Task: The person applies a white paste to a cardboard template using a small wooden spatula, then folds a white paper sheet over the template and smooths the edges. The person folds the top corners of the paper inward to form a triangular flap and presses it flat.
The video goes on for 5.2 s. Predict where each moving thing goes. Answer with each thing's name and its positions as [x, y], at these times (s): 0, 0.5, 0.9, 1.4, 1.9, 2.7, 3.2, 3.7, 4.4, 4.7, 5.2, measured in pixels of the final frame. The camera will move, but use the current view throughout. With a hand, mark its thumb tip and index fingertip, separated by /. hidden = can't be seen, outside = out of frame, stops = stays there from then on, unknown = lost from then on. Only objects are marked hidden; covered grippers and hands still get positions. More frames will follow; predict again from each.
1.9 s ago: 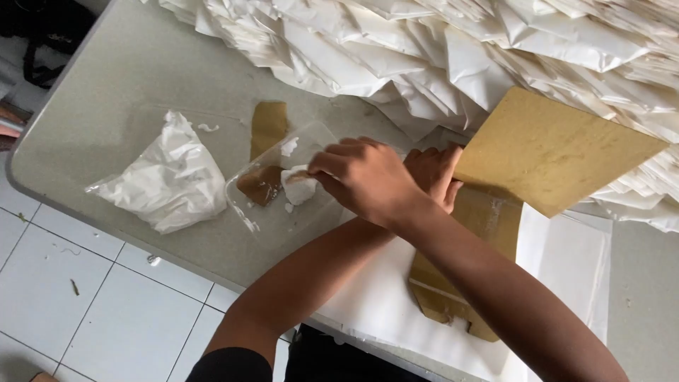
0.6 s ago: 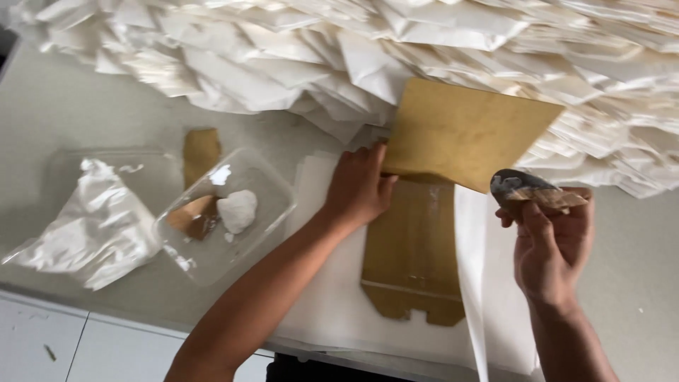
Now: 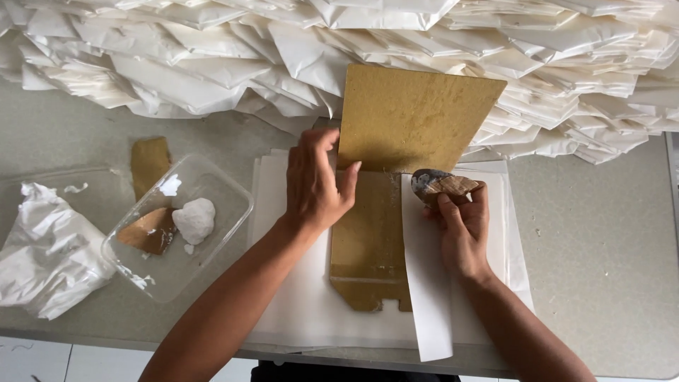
small wooden spatula: [442, 187] [440, 185] [436, 192] [407, 196] [404, 206] [424, 203] [429, 191] [401, 194] [410, 192] [418, 192] [418, 209]
left hand: [355, 163]/[338, 134] [418, 282]/[407, 271] [415, 276]/[405, 270] [416, 277]/[405, 271] [415, 276]/[404, 271] [415, 275]/[405, 269] [413, 274]/[406, 268] [409, 270]/[403, 270] [413, 272]/[404, 270] [410, 270]/[402, 270] [407, 268]/[403, 270]
right hand: [443, 194]/[455, 185] [442, 195]/[450, 192] [435, 202]/[456, 204] [436, 205]/[411, 181] [431, 214]/[404, 191] [434, 209]/[436, 204] [439, 195]/[435, 189] [420, 196]/[409, 191] [423, 200]/[422, 191] [430, 202]/[430, 193] [433, 209]/[425, 203]

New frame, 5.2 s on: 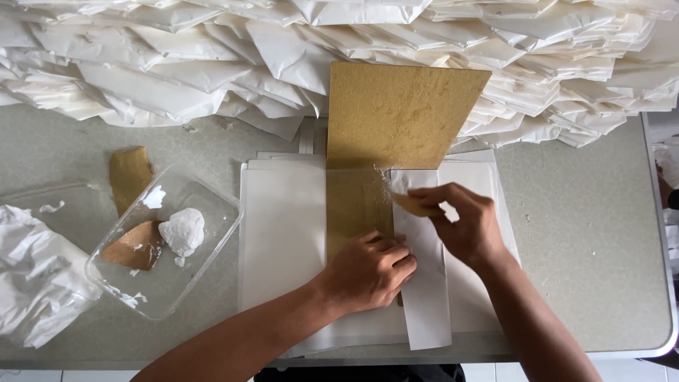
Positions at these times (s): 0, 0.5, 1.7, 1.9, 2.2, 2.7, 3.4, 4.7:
small wooden spatula: [412, 205] [413, 212] [411, 199] [397, 181] [392, 203] [385, 176] [405, 190] [400, 179]
right hand: [426, 204]/[419, 198] [418, 216]/[415, 210] [421, 200]/[417, 192] [414, 177]/[407, 173] [414, 198]/[405, 193] [409, 175]/[402, 175] [421, 194]/[412, 187] [415, 184]/[411, 177]

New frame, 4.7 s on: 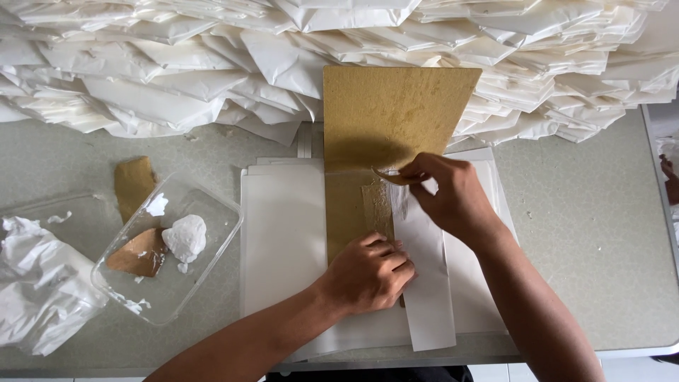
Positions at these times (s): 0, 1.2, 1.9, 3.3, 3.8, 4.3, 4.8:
small wooden spatula: [397, 178] [393, 177] [394, 186] [394, 181] [404, 191] [393, 219] [397, 208]
right hand: [412, 183]/[407, 177] [405, 178]/[397, 179] [411, 185]/[399, 179] [414, 180]/[405, 175] [407, 192]/[393, 191] [411, 212]/[402, 211] [418, 210]/[412, 205]

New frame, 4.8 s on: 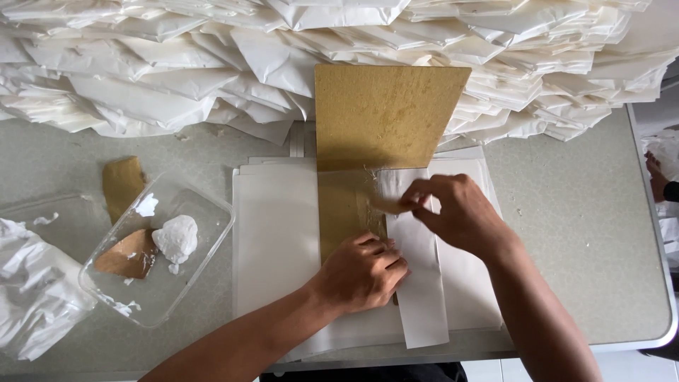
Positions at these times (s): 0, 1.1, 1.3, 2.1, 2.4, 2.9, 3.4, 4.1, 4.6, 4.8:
small wooden spatula: [390, 206] [407, 179] [407, 182] [405, 186] [385, 220] [404, 243] [385, 231] [399, 173] [381, 178] [372, 185]
left hand: [394, 264]/[392, 272] [404, 258]/[412, 259] [379, 249]/[395, 251] [342, 164]/[317, 136] stops
right hand: [411, 208]/[405, 203] [402, 191]/[404, 181] [401, 195]/[406, 186] [408, 196]/[414, 191] [403, 218]/[397, 217] [406, 251]/[399, 240] [403, 231]/[402, 234] [403, 175]/[393, 169] [392, 177]/[375, 173] [388, 181]/[367, 178]

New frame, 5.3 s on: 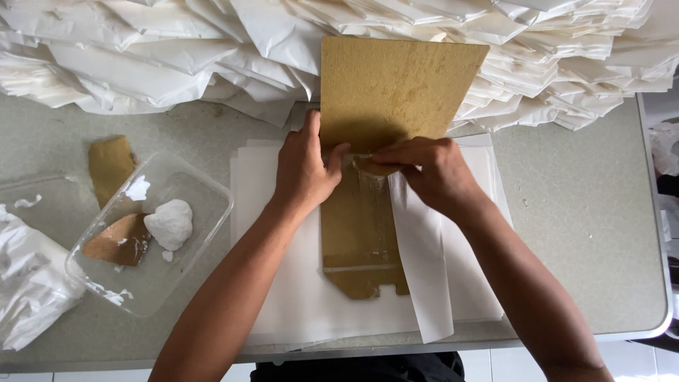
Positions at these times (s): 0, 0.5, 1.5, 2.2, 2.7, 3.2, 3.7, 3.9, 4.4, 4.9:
small wooden spatula: [377, 166] [403, 188] [422, 209] [394, 238] [414, 214] [413, 204] [401, 250] [407, 238] [398, 241] [247, 243]
right hand: [395, 164]/[370, 159] [413, 188]/[391, 179] [419, 223]/[411, 209] [415, 244]/[397, 238] [396, 228]/[395, 221] [420, 203]/[401, 197] [410, 249]/[399, 248] [424, 245]/[400, 236] [412, 247]/[391, 235] [278, 236]/[256, 231]

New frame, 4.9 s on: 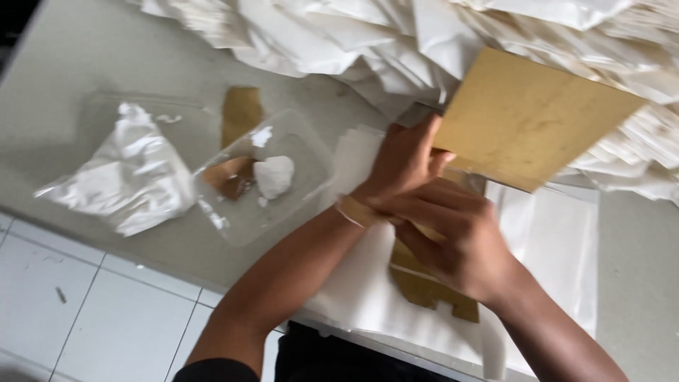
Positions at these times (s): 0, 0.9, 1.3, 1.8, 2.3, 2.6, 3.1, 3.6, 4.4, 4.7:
small wooden spatula: [363, 211] [362, 185] [555, 265] [509, 268] [526, 265] [510, 251] [513, 253] [481, 276] [489, 270] [480, 310]
white paper sheet: [501, 271] [501, 271] [501, 271] [505, 286] [495, 282] [493, 287] [495, 285] [495, 278] stops
left hand: [450, 155]/[439, 129] [458, 161]/[443, 141] [456, 158]/[444, 143] [484, 185]/[522, 198] [484, 197]/[519, 205] [480, 199]/[514, 206] [480, 197]/[507, 205] [480, 199]/[506, 205] [483, 196]/[511, 205] [477, 191]/[513, 203]
right hand: [392, 215]/[376, 204] [370, 198]/[368, 186] [555, 272]/[568, 272] [513, 282]/[515, 279] [528, 271]/[540, 277] [509, 252]/[511, 252] [516, 257]/[506, 238] [488, 280]/[482, 262] [495, 279]/[499, 289] [483, 304]/[479, 300]

